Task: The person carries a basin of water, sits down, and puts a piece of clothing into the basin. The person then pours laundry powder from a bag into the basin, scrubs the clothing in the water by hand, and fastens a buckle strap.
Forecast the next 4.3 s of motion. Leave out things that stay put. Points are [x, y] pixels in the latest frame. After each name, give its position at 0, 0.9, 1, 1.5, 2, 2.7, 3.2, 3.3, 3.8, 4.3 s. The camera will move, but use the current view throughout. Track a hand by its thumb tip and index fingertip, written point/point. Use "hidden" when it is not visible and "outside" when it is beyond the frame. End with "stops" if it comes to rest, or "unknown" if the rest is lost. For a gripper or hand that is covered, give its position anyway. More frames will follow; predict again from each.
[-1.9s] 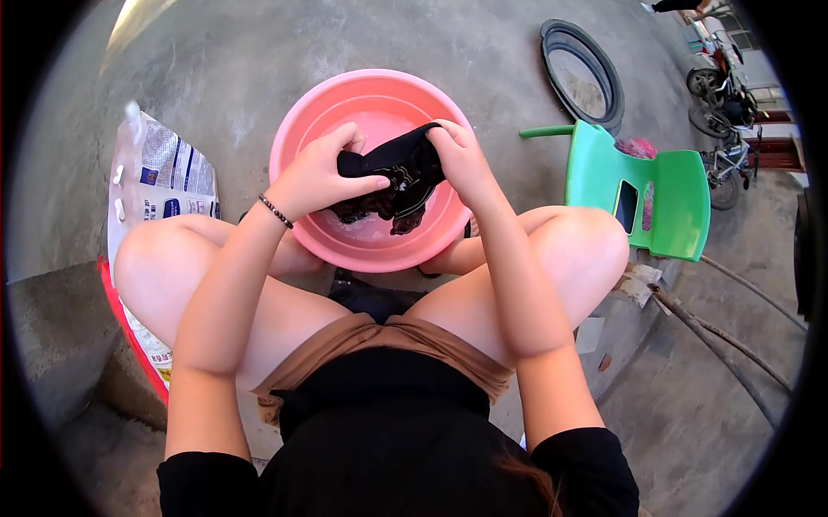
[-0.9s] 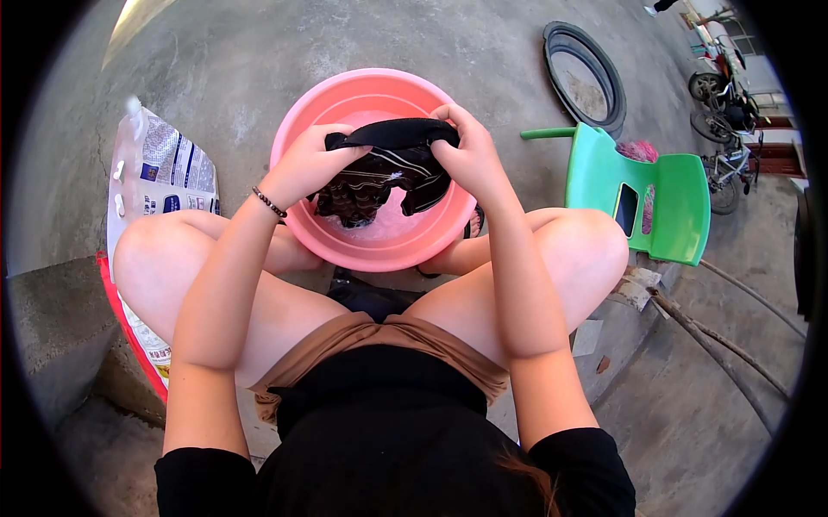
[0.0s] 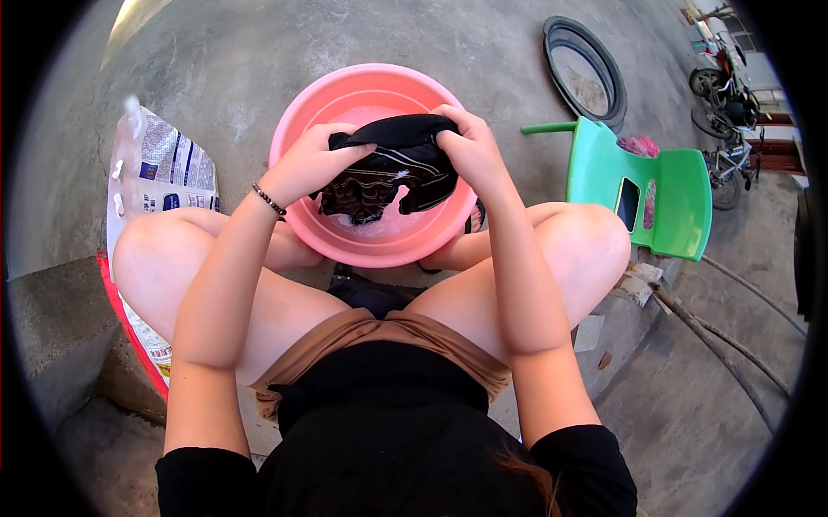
black striped garment: [387, 163] [392, 154] [393, 145] [399, 122] [374, 179] stops
left hand: [372, 147]/[377, 150] [379, 128]/[380, 130] [382, 110]/[381, 112] [389, 106]/[388, 103] [368, 244]/[361, 227] [364, 218]/[362, 214] [358, 220]/[354, 217] [357, 220]/[354, 218] [355, 215]/[355, 212] [341, 195]/[341, 198]
right hand: [440, 140]/[423, 128] [448, 130]/[432, 116] [454, 117]/[440, 101] [456, 105]/[444, 90] [403, 225]/[396, 221] [391, 207]/[397, 195] [395, 209]/[395, 203] [393, 213]/[393, 206] [394, 208]/[398, 200] [392, 204]/[395, 199]

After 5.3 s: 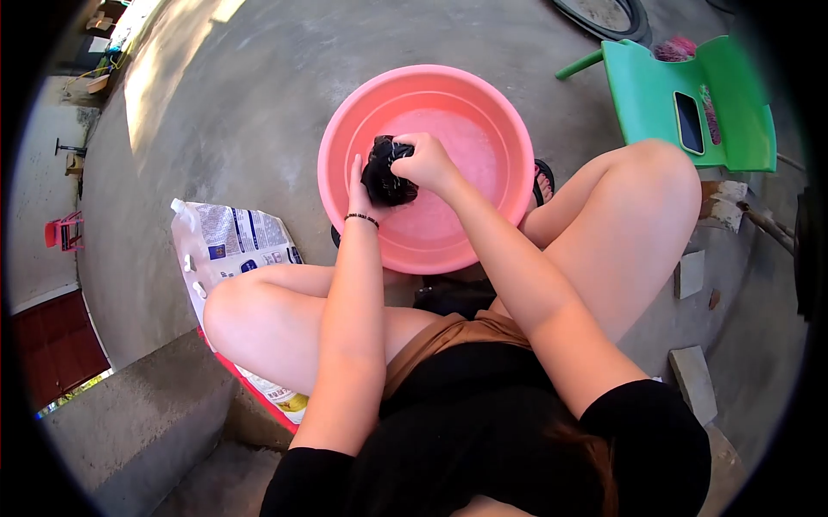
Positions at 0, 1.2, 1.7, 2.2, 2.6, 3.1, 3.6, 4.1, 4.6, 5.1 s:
black striped garment: [387, 172] [406, 167] [406, 165] [408, 161] [438, 178] [416, 180] [414, 192] [431, 190] [446, 175] [456, 167]
left hand: [363, 154]/[394, 154] [370, 147]/[393, 131] [364, 137]/[410, 135] [380, 146]/[383, 136] [429, 168]/[432, 162] [390, 169]/[383, 147] [399, 209]/[387, 161] [416, 219]/[404, 148] [421, 203]/[421, 174] [407, 187]/[418, 193]
right hand: [400, 166]/[392, 157] [442, 117]/[419, 122] [397, 134]/[399, 127] [435, 117]/[415, 122] [437, 133]/[412, 147] [427, 159]/[415, 154] [434, 201]/[441, 150] [447, 167]/[439, 152] [463, 136]/[448, 145] [489, 121]/[452, 123]

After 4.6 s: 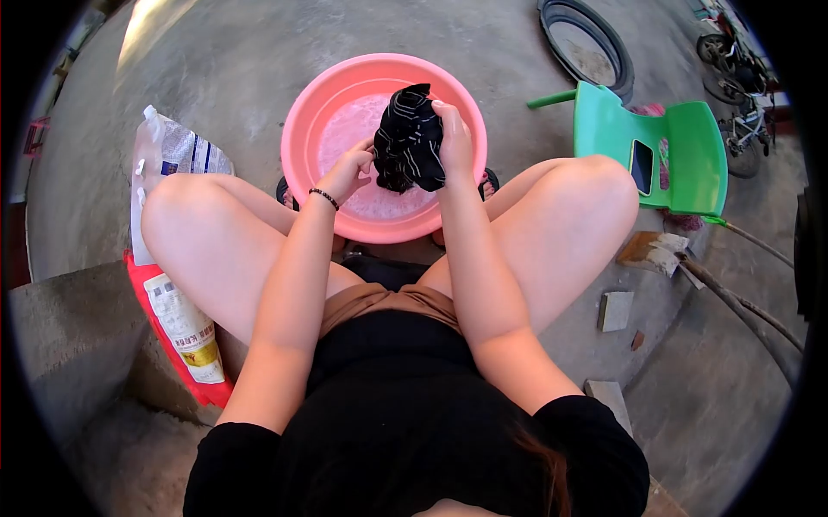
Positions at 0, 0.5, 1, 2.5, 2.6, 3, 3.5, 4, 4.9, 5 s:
black striped garment: [409, 140] [419, 140] [366, 152] [377, 160] [377, 160] [391, 155] [394, 166] [386, 186] stops
left hand: [379, 160]/[384, 140] [367, 149]/[375, 159] [313, 117]/[327, 114] [369, 134]/[384, 134] [369, 135]/[382, 134] [375, 158]/[372, 130] [361, 170]/[355, 166] [238, 386]/[244, 399] [332, 443]/[338, 441] [312, 445]/[319, 443]
right hand: [436, 105]/[421, 110] [463, 94]/[432, 88] [409, 146]/[422, 148] [380, 145]/[380, 137] [394, 132]/[391, 130] [393, 126]/[384, 124] [411, 156]/[418, 137] [553, 344]/[550, 355] [506, 408]/[506, 410] [504, 409]/[505, 411]

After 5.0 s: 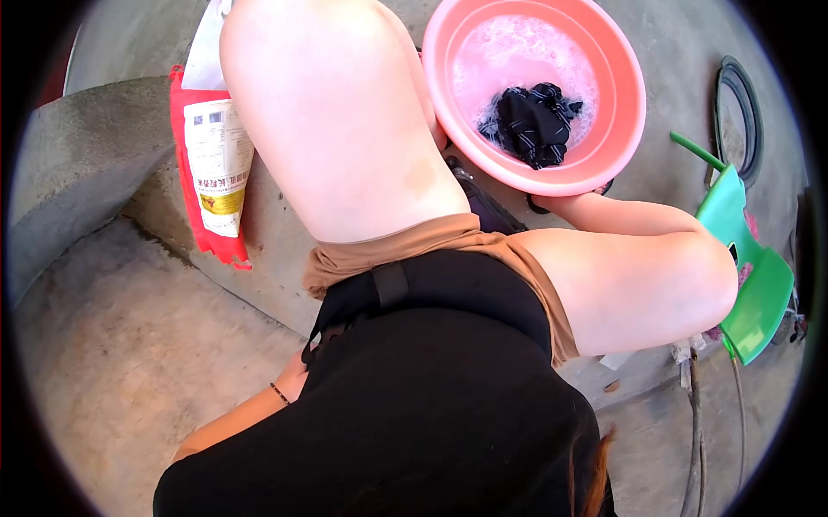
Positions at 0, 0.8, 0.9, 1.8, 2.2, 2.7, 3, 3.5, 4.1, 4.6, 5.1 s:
left hand: [320, 358]/[326, 356] [335, 323]/[338, 286] [329, 310]/[346, 283] [353, 284]/[372, 286] [349, 294]/[380, 291] [424, 329]/[411, 276] [427, 321]/[413, 275] [313, 263]/[333, 249] [336, 298]/[343, 287] [387, 295]/[404, 289] [473, 300]/[479, 279]
right hand: [513, 399]/[510, 400] [539, 408]/[534, 405] [582, 367]/[575, 362] [402, 328]/[384, 287] [411, 322]/[399, 284] [429, 307]/[410, 272] [433, 309]/[414, 275] [499, 288]/[506, 281] [433, 321]/[423, 278] [490, 282]/[502, 282] [525, 256]/[546, 268]

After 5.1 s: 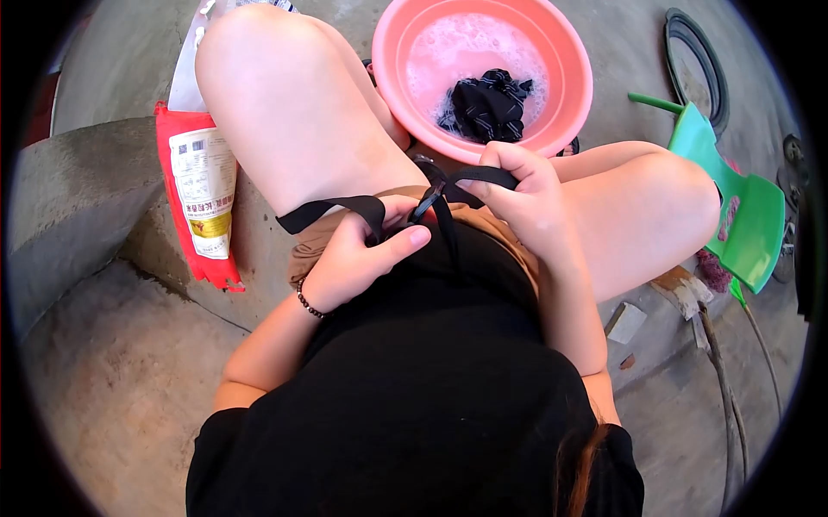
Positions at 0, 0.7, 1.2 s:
left hand: [423, 232]/[430, 220] [444, 208]/[433, 208] [474, 241]/[457, 233]
right hand: [463, 181]/[487, 190] [470, 258]/[489, 247] [538, 276]/[527, 268]

